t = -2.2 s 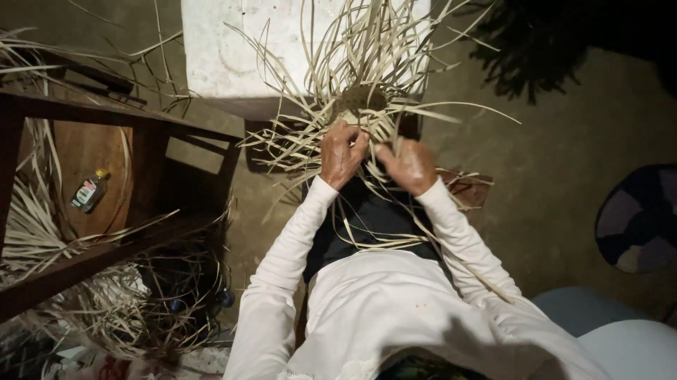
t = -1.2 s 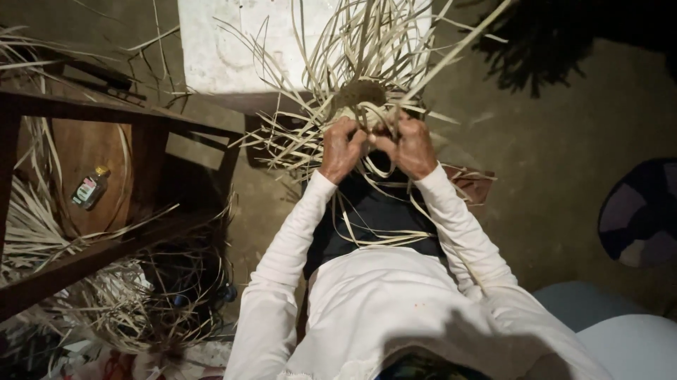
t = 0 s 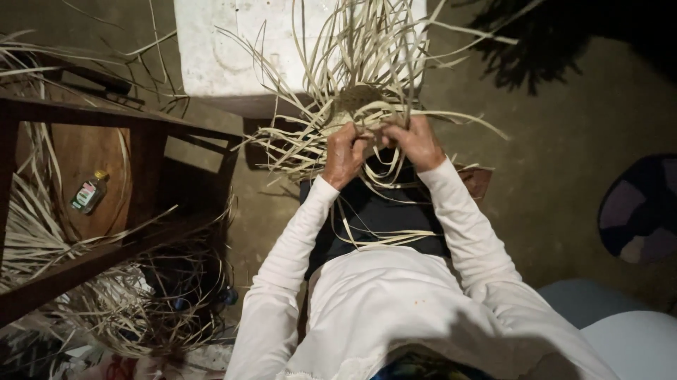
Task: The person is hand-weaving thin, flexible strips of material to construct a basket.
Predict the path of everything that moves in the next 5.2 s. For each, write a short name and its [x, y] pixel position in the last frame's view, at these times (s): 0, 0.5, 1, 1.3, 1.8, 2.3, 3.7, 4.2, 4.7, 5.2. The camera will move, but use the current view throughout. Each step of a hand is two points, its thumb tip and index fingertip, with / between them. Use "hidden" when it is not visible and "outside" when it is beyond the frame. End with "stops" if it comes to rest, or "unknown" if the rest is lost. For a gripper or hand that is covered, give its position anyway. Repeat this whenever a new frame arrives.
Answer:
left hand: [367, 137]/[366, 140] [365, 132]/[364, 132] [371, 134]/[354, 134] [377, 135]/[362, 138] [371, 138]/[366, 140] [365, 131]/[349, 134] [353, 138]/[349, 135] [356, 137]/[354, 143] [361, 138]/[359, 139] [359, 136]/[356, 137]
right hand: [382, 131]/[382, 137] [650, 112]/[574, 141] [380, 138]/[373, 124] [375, 138]/[371, 126] [423, 142]/[428, 136] [462, 139]/[415, 94] [355, 140]/[360, 132] [367, 145]/[377, 152] [365, 158]/[367, 162] [369, 111]/[374, 115]

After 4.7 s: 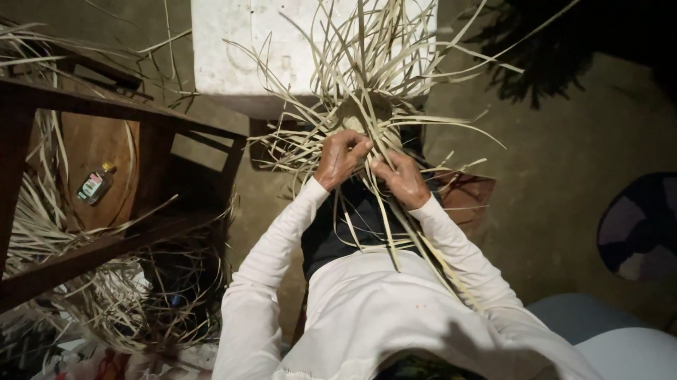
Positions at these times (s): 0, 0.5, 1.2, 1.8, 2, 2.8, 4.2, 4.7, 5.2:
left hand: [369, 144]/[367, 144] [367, 142]/[364, 142] [370, 140]/[369, 140] [374, 142]/[368, 146] [373, 142]/[367, 145] [375, 138]/[365, 148] [378, 135]/[369, 144] [339, 88]/[341, 84] [375, 145]/[362, 154]
right hand: [372, 163]/[374, 167] [380, 117]/[385, 122] [371, 167]/[379, 162] [383, 137]/[384, 158] [378, 126]/[380, 142] [386, 150]/[398, 147] [376, 178]/[381, 154] [393, 167]/[388, 140] [385, 169]/[386, 140]

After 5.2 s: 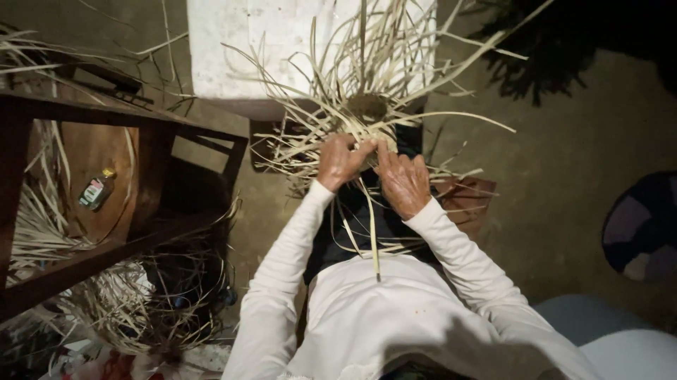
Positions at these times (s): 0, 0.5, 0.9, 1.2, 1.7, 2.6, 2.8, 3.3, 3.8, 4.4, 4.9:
left hand: [372, 144]/[359, 153] [371, 131]/[364, 128] [374, 133]/[367, 129] [373, 136]/[367, 129] [375, 132]/[361, 120] [359, 141]/[353, 145] [362, 143]/[357, 146] [363, 146]/[359, 150] [360, 146]/[361, 146] [364, 146]/[364, 149] [368, 148]/[367, 153]
right hand: [382, 168]/[383, 139] [375, 138]/[370, 121] [377, 136]/[375, 122] [376, 140]/[375, 128] [409, 161]/[412, 150] [383, 158]/[383, 135] [381, 155]/[379, 139] [368, 136]/[366, 129] [363, 159]/[371, 155] [374, 160]/[387, 174] [368, 134]/[372, 142]

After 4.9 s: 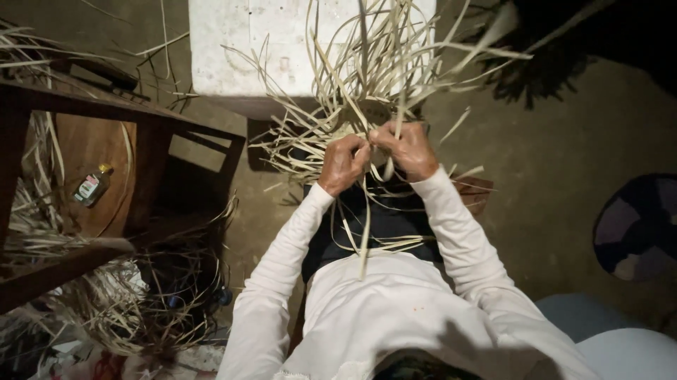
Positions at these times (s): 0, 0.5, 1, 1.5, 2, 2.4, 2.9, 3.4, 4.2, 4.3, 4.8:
right hand: [370, 134]/[374, 141] [366, 136]/[373, 131] [370, 147]/[378, 145] [381, 153]/[392, 150] [377, 150]/[382, 155] [374, 122]/[387, 124] [364, 129]/[374, 117] [391, 142]/[400, 135] [381, 154]/[386, 156] [385, 147]/[389, 154] [384, 145]/[391, 137]

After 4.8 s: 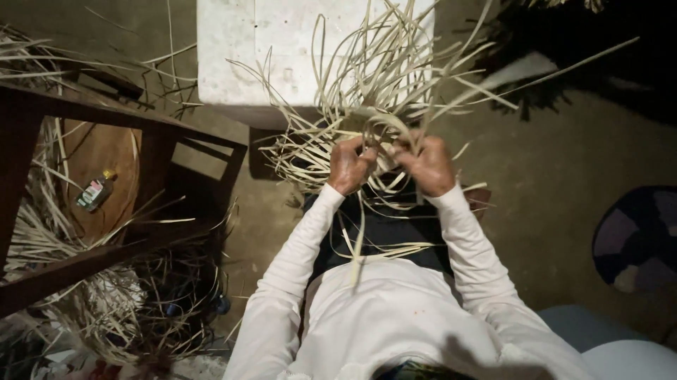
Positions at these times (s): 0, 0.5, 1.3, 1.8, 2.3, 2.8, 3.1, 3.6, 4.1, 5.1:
left hand: [375, 151]/[375, 153] [377, 149]/[369, 156] [376, 150]/[373, 156] [358, 125]/[357, 124] [379, 148]/[360, 163] [378, 147]/[371, 135] [377, 147]/[370, 132] [359, 144]/[350, 140] [355, 144]/[343, 140] [364, 153]/[366, 152]
right hand: [389, 155]/[396, 147] [372, 157]/[393, 154] [507, 205]/[511, 195] [393, 177]/[388, 155] [387, 174]/[388, 150] [378, 148]/[376, 132] [362, 157]/[369, 153] [372, 169]/[384, 144] [388, 177]/[384, 156] [367, 147]/[372, 142]

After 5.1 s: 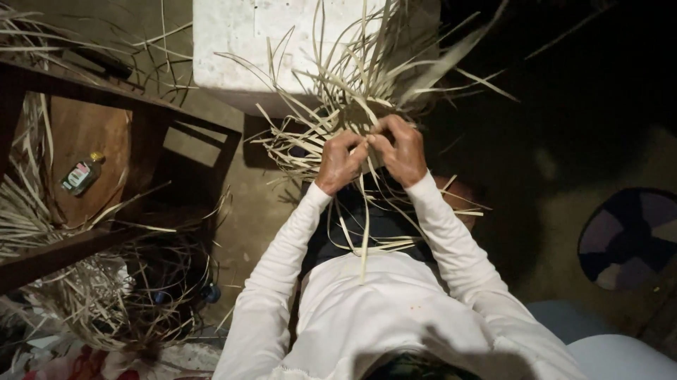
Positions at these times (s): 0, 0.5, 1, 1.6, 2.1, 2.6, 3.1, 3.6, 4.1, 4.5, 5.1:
left hand: [365, 146]/[366, 144] [365, 142]/[365, 145] [372, 146]/[368, 149] [373, 142]/[367, 143] [370, 143]/[367, 148] [377, 148]/[370, 151] [372, 145]/[366, 146] [374, 141]/[370, 149] [378, 146]/[374, 148] [376, 142]/[373, 133] [381, 140]/[378, 147]
right hand: [368, 140]/[374, 134] [388, 156]/[395, 151] [379, 152]/[385, 165] [372, 143]/[376, 128] [392, 151]/[399, 146] [381, 141]/[391, 153] [375, 144]/[380, 130] [396, 151]/[407, 150] [388, 140]/[394, 151] outside/[642, 152] [399, 161]/[404, 161]

